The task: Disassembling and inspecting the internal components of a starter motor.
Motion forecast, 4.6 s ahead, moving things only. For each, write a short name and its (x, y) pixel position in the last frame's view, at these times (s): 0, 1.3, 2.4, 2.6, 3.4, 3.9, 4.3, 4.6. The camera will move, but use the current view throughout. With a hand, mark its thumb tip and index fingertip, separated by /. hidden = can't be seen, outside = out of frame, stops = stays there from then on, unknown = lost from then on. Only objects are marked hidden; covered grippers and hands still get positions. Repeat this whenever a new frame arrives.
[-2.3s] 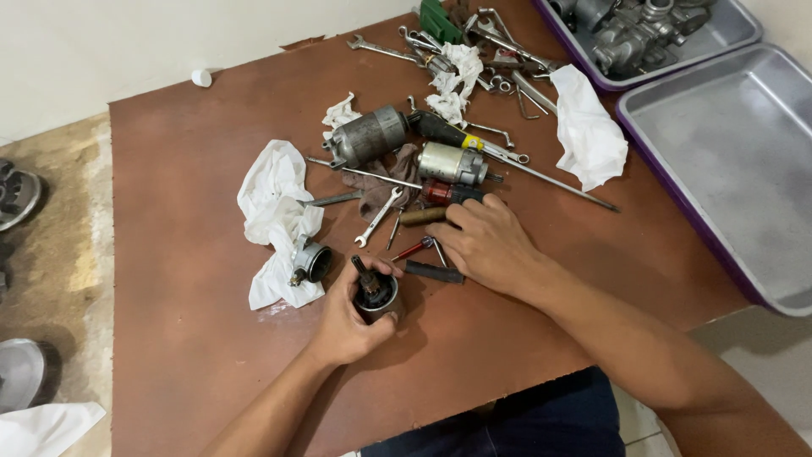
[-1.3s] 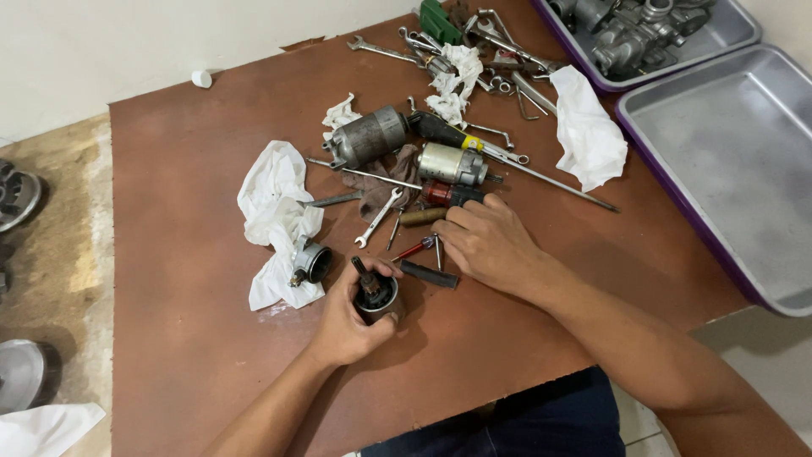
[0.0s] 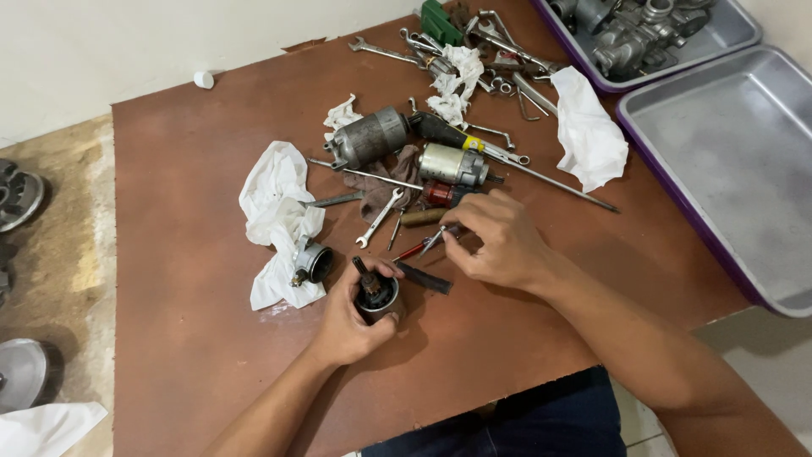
cylindrical motor housing with armature shaft: (377, 294) (377, 294) (398, 301) (401, 302) (400, 306) (402, 305) (411, 287) (405, 289)
small red screwdriver with translucent handle: (433, 239) (414, 252) (450, 234) stops
long thin steel bolt: (431, 242) (404, 233) stops
left hand: (396, 318)/(390, 280) (399, 317)/(386, 266) (421, 321)/(387, 245) (421, 317)/(387, 249) (421, 326)/(388, 246) (426, 327)/(377, 235) (429, 333)/(399, 236) (423, 323)/(405, 251)
right hand: (446, 232)/(446, 223) (428, 243)/(423, 237) (407, 303)/(407, 277) (407, 308)/(412, 286) (406, 317)/(410, 293) (406, 308)/(406, 294) (407, 284)/(416, 275) (412, 297)/(398, 264)

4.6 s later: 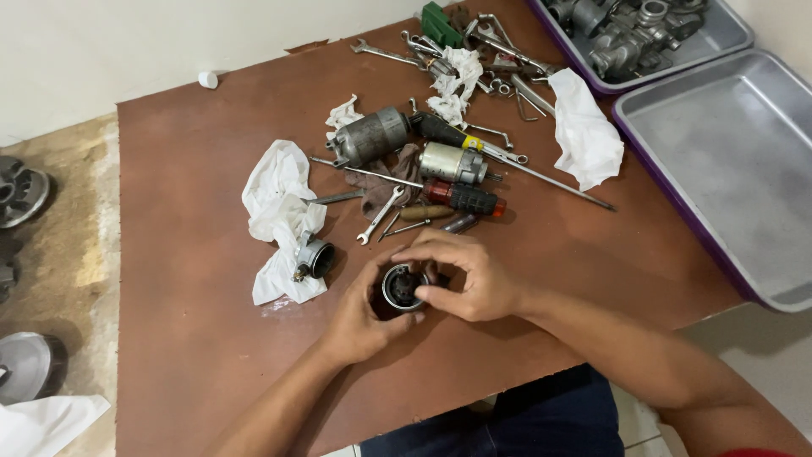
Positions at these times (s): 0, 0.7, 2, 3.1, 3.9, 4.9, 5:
folded black sandpaper strip: (431, 277) (431, 277) (431, 277) (431, 277) (433, 270) (439, 257) (439, 251)
small red screwdriver with translucent handle: (452, 226) (452, 226) (435, 237) stops
right hand: (412, 294)/(398, 261) (438, 291)/(405, 264) (455, 219)/(435, 203) (449, 224)/(434, 211) (433, 278)/(426, 258) (443, 256)/(433, 249) (440, 258)/(426, 236)

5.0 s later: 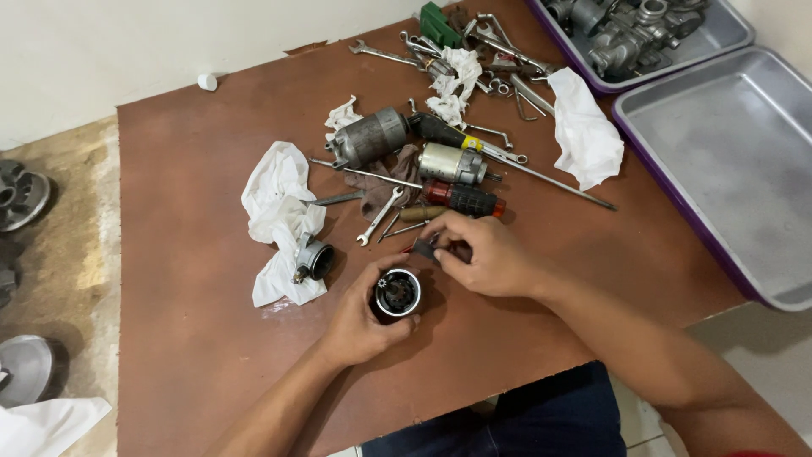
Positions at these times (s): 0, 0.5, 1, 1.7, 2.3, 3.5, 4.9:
cylindrical motor housing with armature shaft: (397, 293) (386, 295) (384, 296) (396, 301) (404, 305) stops
folded black sandpaper strip: (438, 250) (429, 273) (434, 279) (431, 293) (434, 296) stops
left hand: (418, 325)/(407, 260) (420, 310)/(401, 264) (416, 302)/(392, 267) (413, 302)/(397, 270) (413, 300)/(409, 267) (419, 294)/(414, 271) (421, 293)/(413, 268)
right hand: (439, 257)/(425, 236) (437, 272)/(409, 258) (419, 283)/(401, 271) (407, 298)/(399, 290) (410, 299)/(408, 299) (421, 300)/(410, 306) (413, 300)/(419, 300)

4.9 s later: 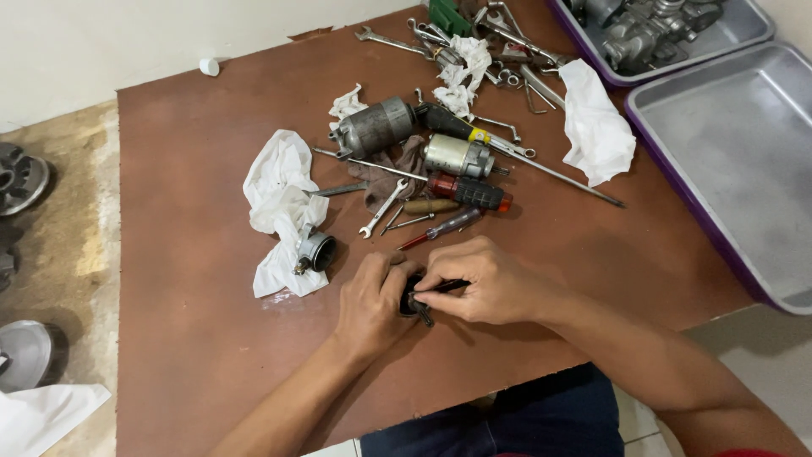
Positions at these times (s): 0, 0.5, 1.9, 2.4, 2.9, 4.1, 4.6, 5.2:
cylindrical motor housing with armature shaft: (412, 297) (416, 294) (397, 291) (397, 287) (402, 288) stops
folded black sandpaper strip: (444, 287) (447, 285) (441, 298) (440, 291) (432, 273) (440, 263) (439, 261) (440, 289)
left hand: (426, 288)/(419, 263) (427, 288)/(420, 261) (430, 303)/(410, 269) (425, 292)/(408, 275) (426, 301)/(401, 275) (433, 311)/(407, 265) (429, 306)/(399, 281) (437, 301)/(395, 280)
right hand: (418, 295)/(425, 295) (427, 293)/(435, 295) (417, 292)/(407, 286) (414, 282)/(405, 279) (411, 266)/(408, 265) (422, 255)/(416, 256) (426, 265)/(416, 261) (420, 279)/(411, 280)

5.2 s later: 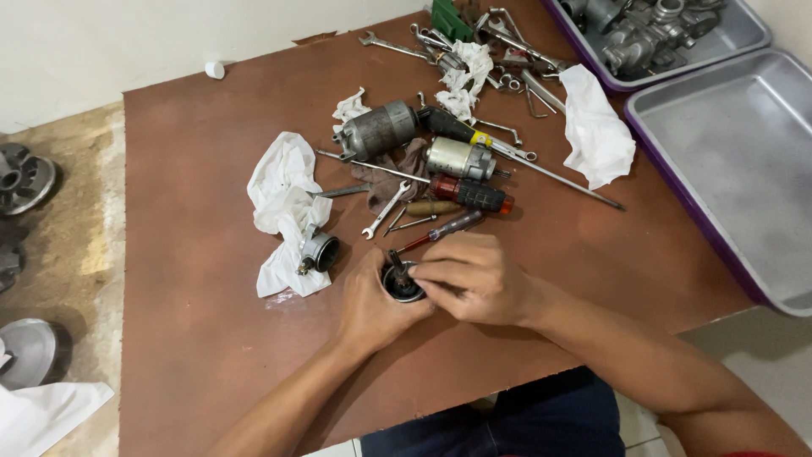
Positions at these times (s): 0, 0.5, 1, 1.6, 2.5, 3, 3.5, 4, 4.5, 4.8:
cylindrical motor housing with armature shaft: (403, 282) (404, 280) (413, 296) (411, 296) (407, 292) (410, 291) (392, 285) (393, 269) (398, 274) (399, 274)
folded black sandpaper strip: (441, 286) (443, 284) (450, 263) (444, 270) (443, 269) (444, 269) (445, 268) (442, 273) (437, 271) (441, 265)
left hand: (437, 298)/(396, 277) (433, 292)/(391, 270) (442, 320)/(406, 278) (437, 318)/(407, 280) (437, 314)/(411, 265) (436, 312)/(415, 276) (422, 295)/(387, 268) (416, 283)/(388, 244) (431, 301)/(396, 229) (418, 297)/(401, 231)
right hand: (421, 275)/(412, 276) (419, 273)/(413, 275) (428, 255)/(422, 253) (425, 262)/(418, 260) (424, 263)/(422, 260) (426, 261)/(422, 258) (427, 261)/(419, 258) (423, 266)/(414, 263) (421, 261)/(413, 258) (423, 253)/(414, 253)

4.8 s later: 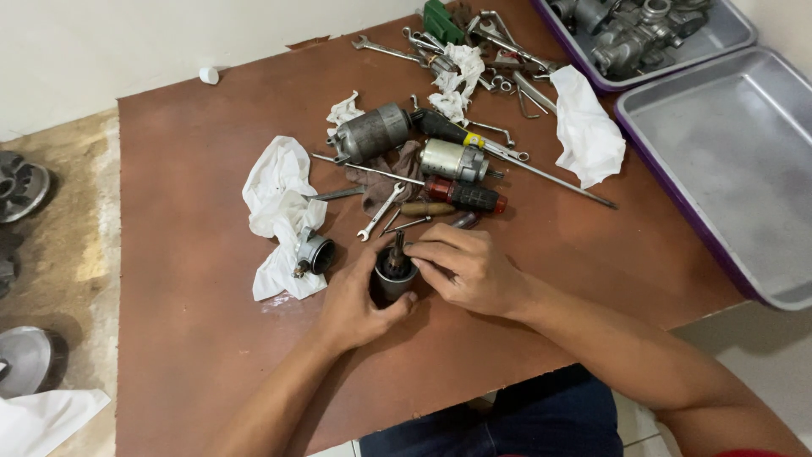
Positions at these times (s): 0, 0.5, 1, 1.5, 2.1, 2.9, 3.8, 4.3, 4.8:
folded black sandpaper strip: (434, 265) (435, 273) (426, 261) (435, 268) (424, 255) (449, 228) (419, 224) stops
left hand: (413, 298)/(395, 233) (414, 302)/(384, 257) (417, 294)/(382, 250) (421, 283)/(379, 256) (420, 290)/(377, 261) (415, 297)/(384, 255) (413, 305)/(401, 254) (415, 302)/(394, 236) (402, 303)/(382, 248)
right hand: (416, 254)/(407, 254) (415, 264)/(410, 265) (408, 265)/(404, 264) (416, 260)/(410, 254) (412, 261)/(403, 257) (435, 218)/(422, 202) (415, 298)/(396, 247) (413, 293)/(409, 265) (411, 290)/(403, 252)

